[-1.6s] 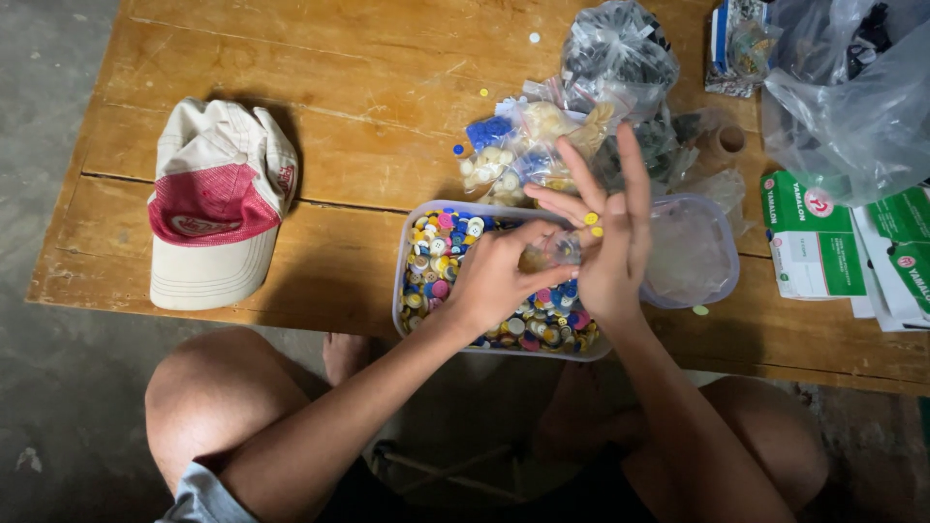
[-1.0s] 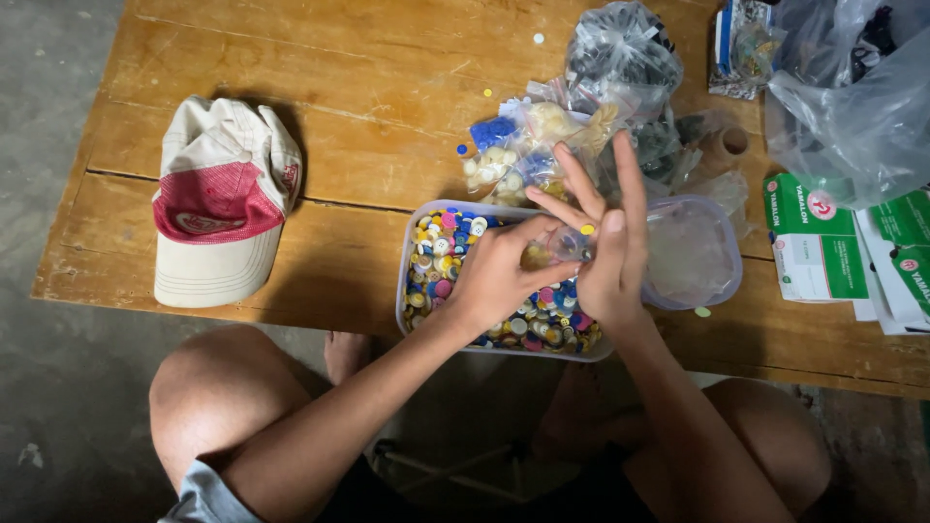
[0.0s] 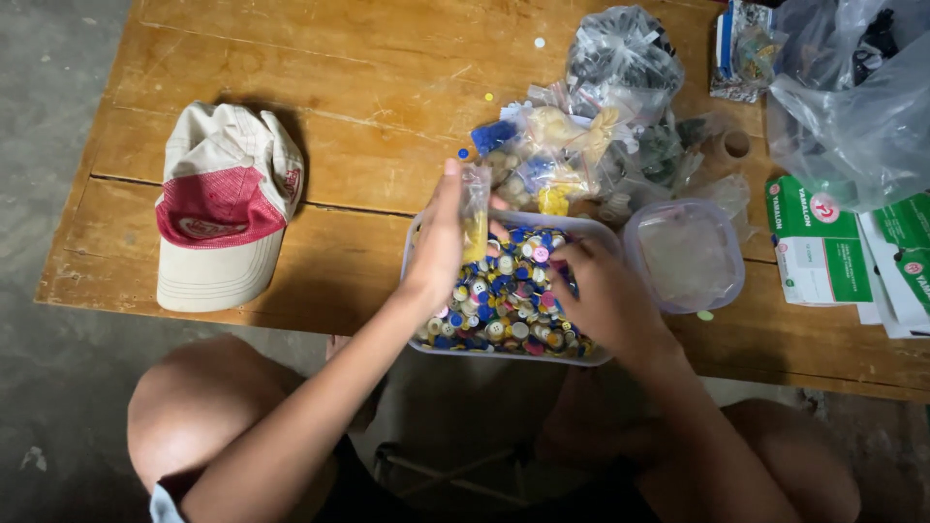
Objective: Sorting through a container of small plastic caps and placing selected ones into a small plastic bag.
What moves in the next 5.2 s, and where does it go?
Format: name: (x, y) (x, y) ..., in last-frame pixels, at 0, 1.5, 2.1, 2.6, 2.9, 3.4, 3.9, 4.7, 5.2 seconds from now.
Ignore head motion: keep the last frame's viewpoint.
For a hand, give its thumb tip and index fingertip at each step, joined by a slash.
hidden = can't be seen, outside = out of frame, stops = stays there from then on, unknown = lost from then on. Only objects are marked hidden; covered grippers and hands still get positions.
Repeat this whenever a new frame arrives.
small clear zip bag of yellow caps: (474, 212) (453, 186) (493, 254) (483, 253) (475, 238) (474, 232) (489, 253) (479, 251) (465, 283)
left hand: (451, 161)/(488, 177) (488, 182)/(462, 162) (488, 265)/(492, 245) (471, 269)/(484, 263) (473, 251)/(490, 232) (481, 253)/(492, 236) (475, 265)/(494, 243) (477, 272)/(487, 257) (460, 287)/(467, 277)
right hand: (549, 275)/(555, 260) (516, 245)/(509, 238) (515, 268)/(514, 264) (523, 258)/(509, 247) (525, 251)/(519, 240) (530, 246)/(524, 240) (518, 258)/(512, 255) (530, 265)/(513, 258) (530, 268)/(514, 286)

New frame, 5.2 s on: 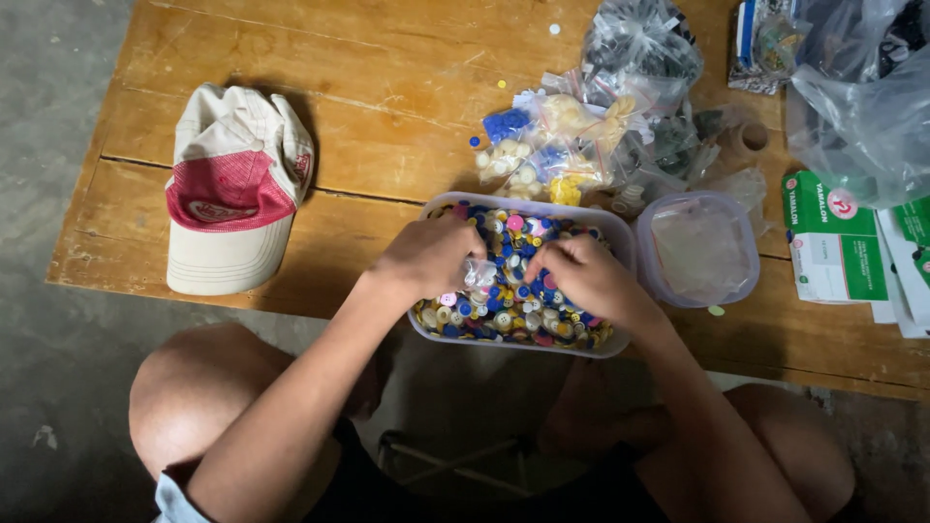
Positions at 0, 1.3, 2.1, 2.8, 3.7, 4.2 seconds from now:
small clear zip bag of yellow caps: (475, 272) (514, 257) (521, 256) (496, 209) (506, 218) (514, 227)
single yellow cap: hidden hidden hidden hidden (556, 206) (513, 227)
left hand: (470, 276)/(477, 266) (494, 252)/(543, 237) (508, 234)/(514, 244) (543, 216)/(533, 209) (544, 231)/(535, 216) (543, 238)/(532, 234)
right hand: (542, 258)/(524, 276) (553, 217)/(515, 230) (560, 213)/(521, 202) (534, 229)/(539, 211) (557, 213)/(561, 199) (566, 217)/(548, 185)

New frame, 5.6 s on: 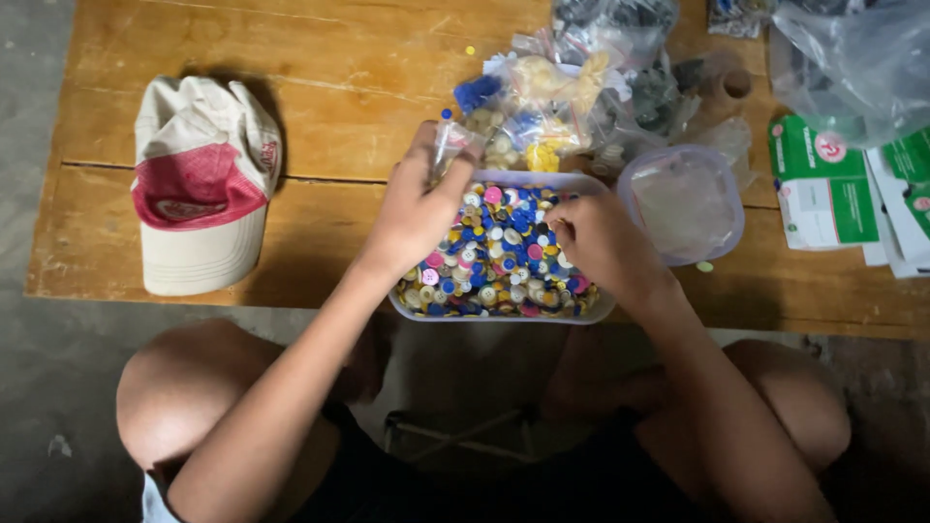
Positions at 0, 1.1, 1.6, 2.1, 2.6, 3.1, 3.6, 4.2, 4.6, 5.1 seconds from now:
small clear zip bag of yellow caps: (449, 153) (496, 209) (497, 216) (501, 215) (500, 207) (473, 189) (487, 184) (485, 185) (511, 204) (480, 176)
single yellow cap: hidden hidden hidden hidden hidden hidden hidden (543, 214) (550, 180) hidden
left hand: (468, 151)/(472, 150) (505, 236)/(492, 207) (506, 238)/(495, 214) (509, 236)/(496, 208) (523, 222)/(508, 205) (499, 168)/(481, 171) (511, 162)/(506, 154) (509, 155)/(515, 162) (527, 172)/(538, 180) (474, 122)/(509, 144)
right hand: (554, 228)/(552, 236) (542, 217)/(562, 218) (536, 246)/(540, 237) (520, 210)/(508, 193) (525, 203)/(500, 167) (555, 245)/(552, 234) (549, 236)/(546, 236) (538, 221)/(541, 211) (556, 178)/(548, 166) (549, 208)/(537, 198)

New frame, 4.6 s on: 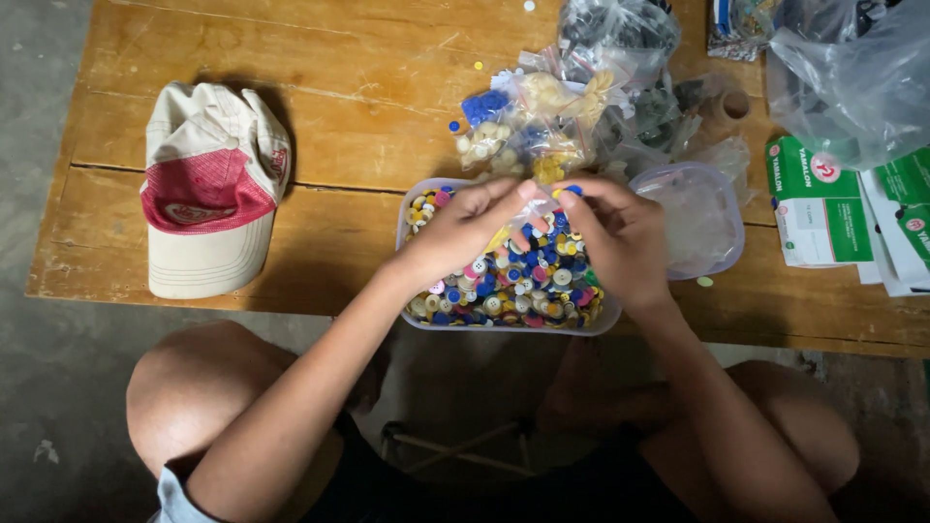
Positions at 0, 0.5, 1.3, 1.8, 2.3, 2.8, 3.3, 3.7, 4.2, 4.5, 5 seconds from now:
small clear zip bag of yellow caps: (520, 215) (491, 188) (474, 204) (501, 251) (496, 229) (493, 224) (507, 250) (500, 232) (498, 226) (501, 234) (503, 245)
left hand: (538, 184)/(546, 193) (487, 135)/(518, 157) (495, 216)/(488, 210) (508, 268)/(502, 259) (504, 234)/(502, 202) (504, 234)/(509, 230) (510, 267)/(516, 254) (513, 248)/(514, 239) (509, 238)/(510, 234) (514, 239)/(508, 242) (517, 254)/(510, 256)
right hand: (564, 191)/(556, 179) (555, 221)/(544, 211) (560, 243)/(556, 220) (508, 317)/(529, 267) (502, 262)/(526, 238) (541, 247)/(521, 226) (520, 301)/(519, 286) (533, 247)/(525, 243) (534, 318)/(524, 302) (533, 320)/(541, 308) (525, 303)/(530, 302)

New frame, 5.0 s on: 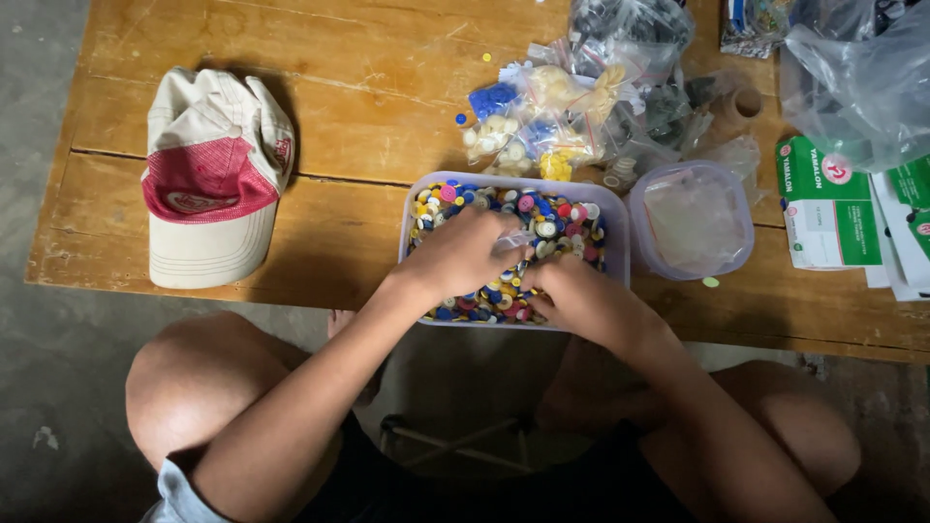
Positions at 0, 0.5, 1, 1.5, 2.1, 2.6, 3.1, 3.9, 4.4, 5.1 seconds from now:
small clear zip bag of yellow caps: (510, 241) (504, 215) (493, 205) (500, 216) (510, 208) (503, 214) (503, 209) (514, 217) (524, 235) (518, 225)
left hand: (524, 251)/(517, 253) (538, 232)/(533, 238) (530, 217)/(536, 201) (537, 222)/(548, 213) (541, 212)/(553, 205) (534, 224)/(536, 209) (527, 223)/(538, 200) (521, 231)/(537, 208) (513, 225)/(543, 223) (537, 218)/(548, 229)
right hand: (530, 300)/(535, 300) (531, 244)/(529, 228) (538, 235)/(529, 220) (556, 198)/(521, 212) (551, 201)/(532, 206) (553, 207)/(537, 198) (534, 211)/(526, 189) (549, 201)/(533, 192) (567, 187)/(525, 188) (571, 187)/(535, 187)

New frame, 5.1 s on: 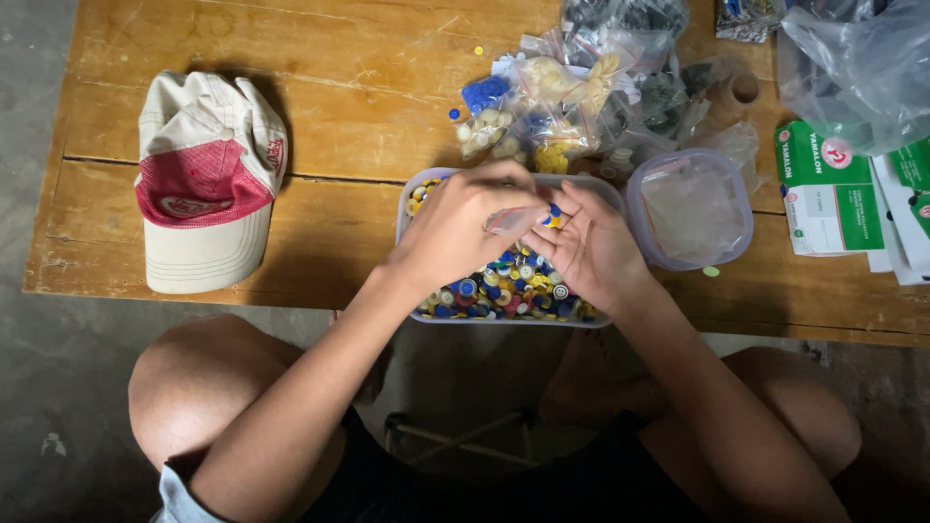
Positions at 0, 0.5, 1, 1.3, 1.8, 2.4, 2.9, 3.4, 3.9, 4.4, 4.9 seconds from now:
small clear zip bag of yellow caps: (511, 221) (498, 212) (483, 206) (517, 233) (501, 226) (522, 241) (488, 202) (489, 219) (517, 230) (519, 218) (525, 224)
handful of yellow and blue caps: (554, 216) (542, 210) (541, 212) (544, 228) (535, 230) (532, 230) (529, 230) (547, 217) (566, 204) (564, 205) (537, 207)
left hand: (530, 214)/(541, 224) (506, 218)/(509, 214) (495, 223)/(497, 213) (508, 233)/(527, 229) (502, 230)/(513, 223) (511, 248)/(530, 234) (485, 225)/(493, 205) (514, 256)/(488, 236) (538, 256)/(520, 215) (529, 243)/(521, 203) (536, 247)/(532, 176)
right hand: (566, 181)/(529, 181) (564, 181)/(531, 180) (557, 186)/(524, 181) (547, 193)/(511, 199) (549, 191)/(510, 201) (543, 197)/(510, 204) (532, 199)/(502, 210) (535, 225)/(523, 205) (574, 207)/(559, 169) (573, 214)/(573, 168) (547, 221)/(556, 179)

